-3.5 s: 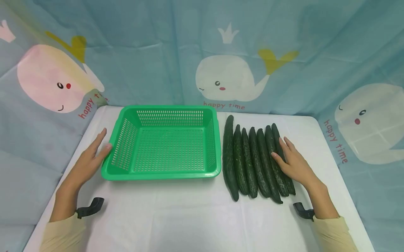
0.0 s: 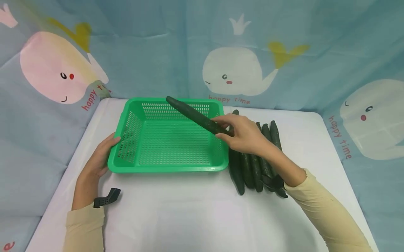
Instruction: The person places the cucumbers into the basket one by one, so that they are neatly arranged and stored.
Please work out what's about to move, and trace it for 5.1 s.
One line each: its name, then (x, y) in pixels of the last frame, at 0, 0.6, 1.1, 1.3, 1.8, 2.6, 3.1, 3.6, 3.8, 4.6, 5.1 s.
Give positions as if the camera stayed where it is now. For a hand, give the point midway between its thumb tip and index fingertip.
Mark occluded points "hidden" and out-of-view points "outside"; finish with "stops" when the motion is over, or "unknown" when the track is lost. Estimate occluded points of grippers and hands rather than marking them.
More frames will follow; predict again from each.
slender dark green cucumber: (199, 118) (166, 131) (170, 151) (176, 155) stops
bumpy dark green cucumber: (277, 143) (277, 143) (277, 143) (277, 143) (277, 143) (277, 143) (277, 143) (277, 143) (277, 143) (284, 157) (285, 158)
right hand: (210, 129) (178, 137) (171, 140) (177, 136) (205, 134) (248, 135) (265, 138) (273, 144) (276, 147) (278, 153) (279, 155)

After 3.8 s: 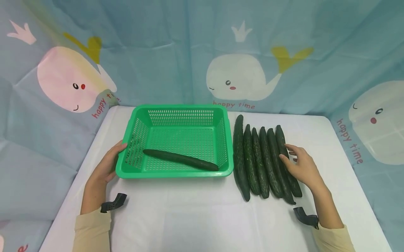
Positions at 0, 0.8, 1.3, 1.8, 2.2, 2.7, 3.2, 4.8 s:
bumpy dark green cucumber: (286, 160) (286, 160) (287, 161) (288, 160) (289, 159) (277, 150) (250, 138) (182, 140)
right hand: (281, 151) (284, 158) (285, 159) (285, 159) (287, 157) (276, 150) (255, 146) (191, 145)

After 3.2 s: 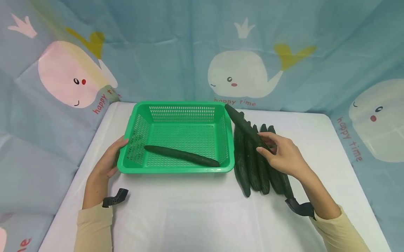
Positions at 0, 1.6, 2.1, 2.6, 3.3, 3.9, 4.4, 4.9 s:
bumpy dark green cucumber: (252, 135) (185, 136) (171, 148) (183, 163) stops
right hand: (256, 143) (193, 141) (177, 149) (176, 152) (201, 144) (238, 143) (267, 146) (273, 149)

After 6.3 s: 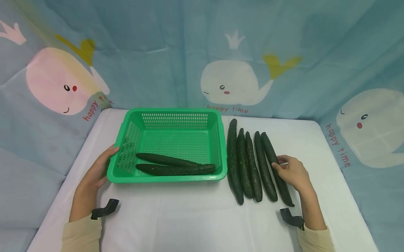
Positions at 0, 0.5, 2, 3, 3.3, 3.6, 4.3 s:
long dark green cucumber: (275, 168) (278, 167) (273, 155) (216, 131) (200, 131) (184, 134) (167, 143)
right hand: (273, 162) (274, 163) (271, 155) (222, 137) (207, 137) (190, 137) (172, 137)

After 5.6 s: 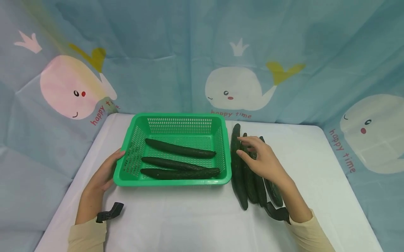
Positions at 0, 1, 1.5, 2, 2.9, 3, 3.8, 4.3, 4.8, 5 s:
shorter dark green cucumber: (271, 184) (271, 184) (268, 170) (268, 171) (266, 160) (263, 159) (234, 145) (205, 140) (184, 139) (180, 140)
right hand: (235, 147) (263, 156) (264, 162) (265, 168) (261, 159) (259, 159) (235, 150) (212, 147) (192, 144) (187, 145)

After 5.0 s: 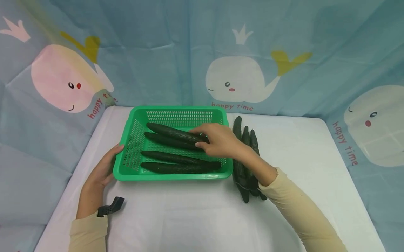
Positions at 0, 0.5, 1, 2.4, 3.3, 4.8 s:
shorter dark green cucumber: (181, 135) (176, 144) (181, 151) stops
thin dark green cucumber: (254, 145) (254, 145) (254, 145) (254, 145) (254, 145) (266, 165)
right hand: (187, 139) (180, 138) (195, 134) (235, 142) (255, 151) (262, 162)

